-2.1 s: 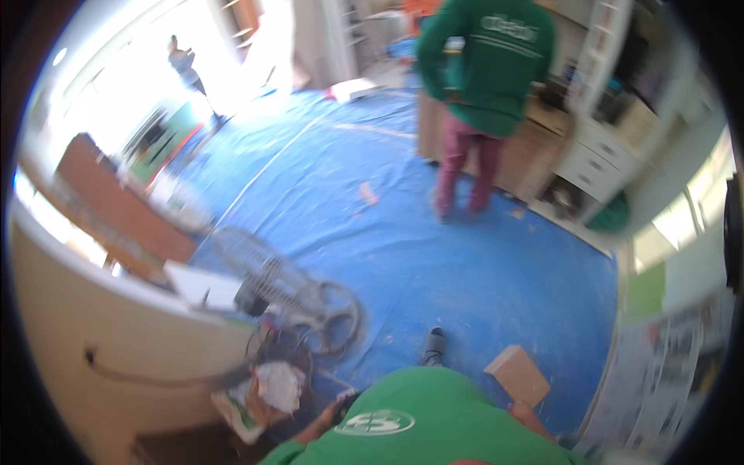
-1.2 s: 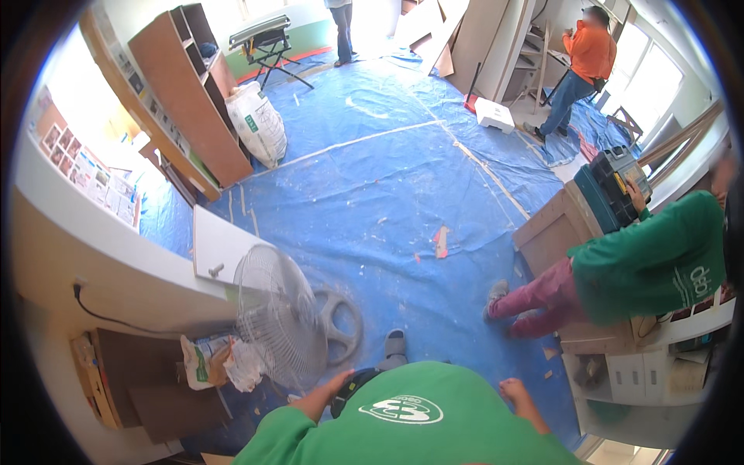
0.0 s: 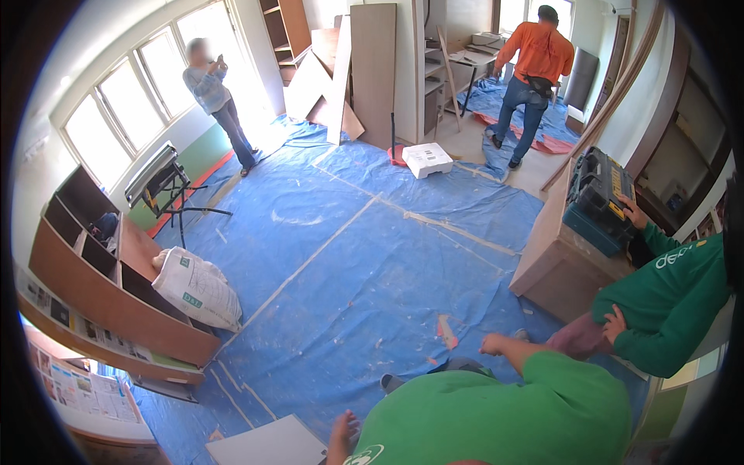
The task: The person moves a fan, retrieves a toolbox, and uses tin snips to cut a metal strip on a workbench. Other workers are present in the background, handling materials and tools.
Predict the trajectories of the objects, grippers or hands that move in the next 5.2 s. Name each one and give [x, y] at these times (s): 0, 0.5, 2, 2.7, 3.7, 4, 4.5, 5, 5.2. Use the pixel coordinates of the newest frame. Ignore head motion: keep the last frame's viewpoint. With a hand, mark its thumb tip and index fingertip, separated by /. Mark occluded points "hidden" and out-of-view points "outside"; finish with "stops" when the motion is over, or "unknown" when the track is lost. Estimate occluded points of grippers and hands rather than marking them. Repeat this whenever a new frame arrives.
left hand: [345, 412]/[350, 415] [308, 388]/[311, 393] [289, 290]/[291, 285] [242, 318]/[249, 321] [255, 312]/[261, 310] [274, 312]/[280, 309] [271, 314]/[278, 312] [269, 306]/[272, 305] [274, 305]/[276, 304]
right hand: [477, 354]/[488, 353] [441, 329]/[441, 327] [333, 389]/[339, 388] [330, 424]/[339, 421] [300, 410]/[312, 408] outside outside outside outside

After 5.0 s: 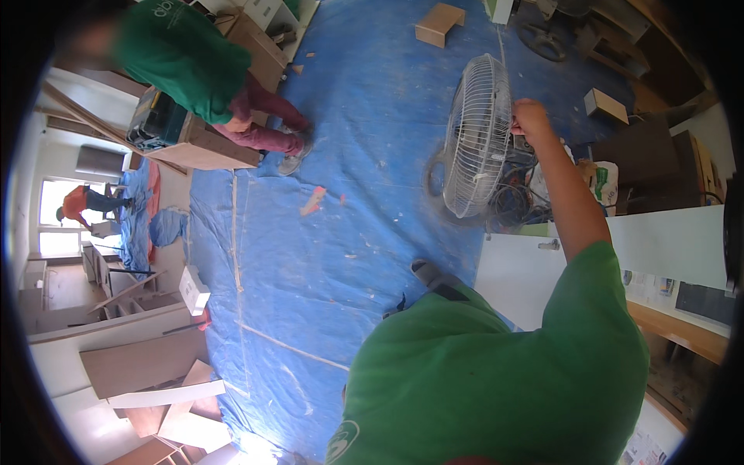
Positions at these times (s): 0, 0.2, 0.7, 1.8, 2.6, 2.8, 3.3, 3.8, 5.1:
pedestal fan with wire cage: [482, 142] [481, 149] [480, 166] [478, 142] stops
left hand: [352, 373]/[353, 372] [348, 369]/[349, 368] [345, 369]/[344, 367] [384, 362]/[381, 362] [350, 348]/[361, 328] [341, 369]/[345, 347] [388, 386]/[394, 383] [448, 349]/[442, 333] [460, 363]/[458, 348]
right hand: [513, 105]/[509, 108] [514, 118]/[508, 116] [514, 136]/[510, 136] [522, 89]/[516, 91] [408, 108]/[405, 93] [339, 284]/[347, 276] [316, 353]/[328, 340] [301, 283]/[302, 274] [347, 357]/[343, 351]

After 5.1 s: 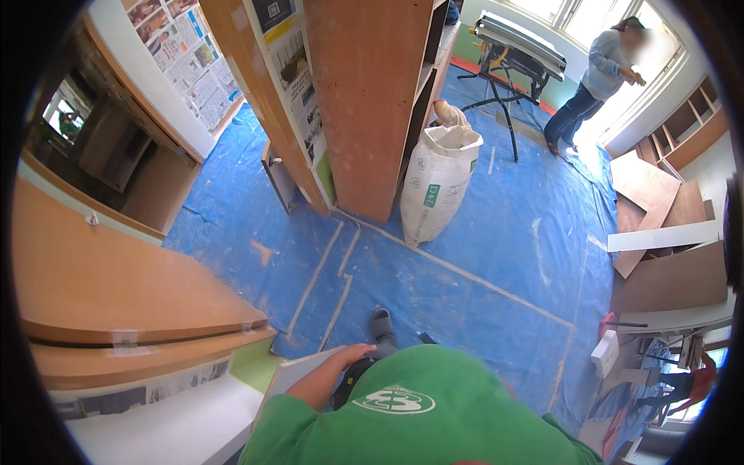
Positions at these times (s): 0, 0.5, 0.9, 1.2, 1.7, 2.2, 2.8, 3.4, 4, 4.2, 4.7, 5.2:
left hand: [375, 346]/[374, 351] [358, 358]/[359, 362] [320, 356]/[316, 358] [307, 329]/[308, 334] [269, 314]/[271, 318] [264, 297]/[273, 300] [388, 277]/[396, 283] [437, 297]/[440, 299] [486, 362]/[483, 351] [502, 337]/[503, 329] [511, 360]/[509, 354] outside
right hand: [482, 369]/[484, 371] [472, 317]/[474, 320] [464, 295]/[468, 296] [443, 225]/[444, 226] [355, 223]/[360, 222] [282, 175]/[281, 173] [258, 202]/[259, 202] [289, 269]/[291, 266] [345, 359]/[340, 352] [362, 385]/[355, 378] outside outside

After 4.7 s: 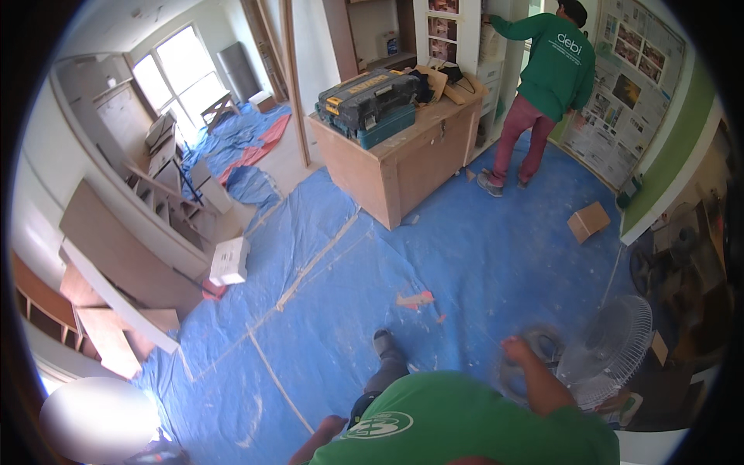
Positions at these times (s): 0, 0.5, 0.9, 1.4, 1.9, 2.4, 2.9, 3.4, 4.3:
left hand: [346, 421]/[343, 422] [318, 187]/[318, 190] [373, 112]/[371, 112] [394, 113]/[386, 111] [364, 57]/[359, 61] [354, 41]/[348, 47] [364, 49]/[357, 53] [384, 94]/[380, 94] [361, 135]/[373, 146]
right hand: [503, 345]/[503, 346] [466, 328]/[476, 329] [450, 267]/[456, 270] [445, 216]/[446, 220] [449, 233]/[451, 241] [458, 216]/[460, 221] [458, 216]/[460, 221] [457, 215]/[459, 220] [455, 203]/[458, 210]

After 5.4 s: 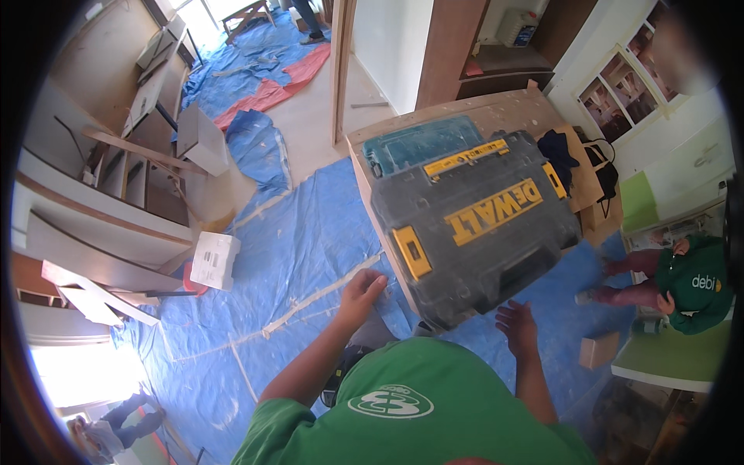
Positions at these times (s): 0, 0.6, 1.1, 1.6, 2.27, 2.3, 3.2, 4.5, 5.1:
left hand: [381, 279]/[381, 279] [385, 221]/[390, 220] [380, 214]/[378, 209] [386, 212]/[381, 207] [381, 207]/[378, 206] [379, 207]/[377, 207] [391, 246]/[384, 235] [386, 237]/[392, 221] [382, 247]/[384, 228]
right hand: [526, 302]/[508, 303] [539, 288]/[523, 280] [529, 286]/[512, 284] [528, 282]/[511, 282] [521, 281]/[505, 281] [521, 281]/[505, 281] [575, 210]/[558, 219] [559, 207]/[543, 207] [556, 215]/[537, 217]

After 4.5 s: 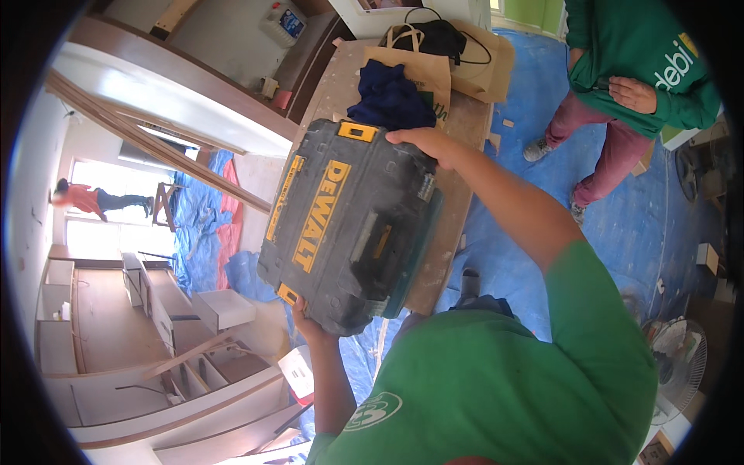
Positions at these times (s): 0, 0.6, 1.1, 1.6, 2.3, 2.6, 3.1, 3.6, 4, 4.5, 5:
black and yellow DeWalt toolbox: [346, 223] [343, 227] [336, 256] [337, 259] [351, 248] [353, 247] stops
left hand: [299, 300]/[307, 279] [301, 308]/[306, 288] [284, 331]/[292, 312] [284, 335]/[294, 317] [301, 315]/[310, 298] [299, 310]/[308, 291] [304, 302]/[314, 285] [307, 312]/[319, 300] stops
right hand: [388, 137]/[389, 147] [390, 149]/[390, 161] [392, 218]/[417, 202] [398, 208]/[410, 206] [441, 190]/[444, 192] [453, 194]/[455, 194] [455, 197]/[457, 198] [446, 189]/[444, 192] [439, 191]/[439, 192] stops

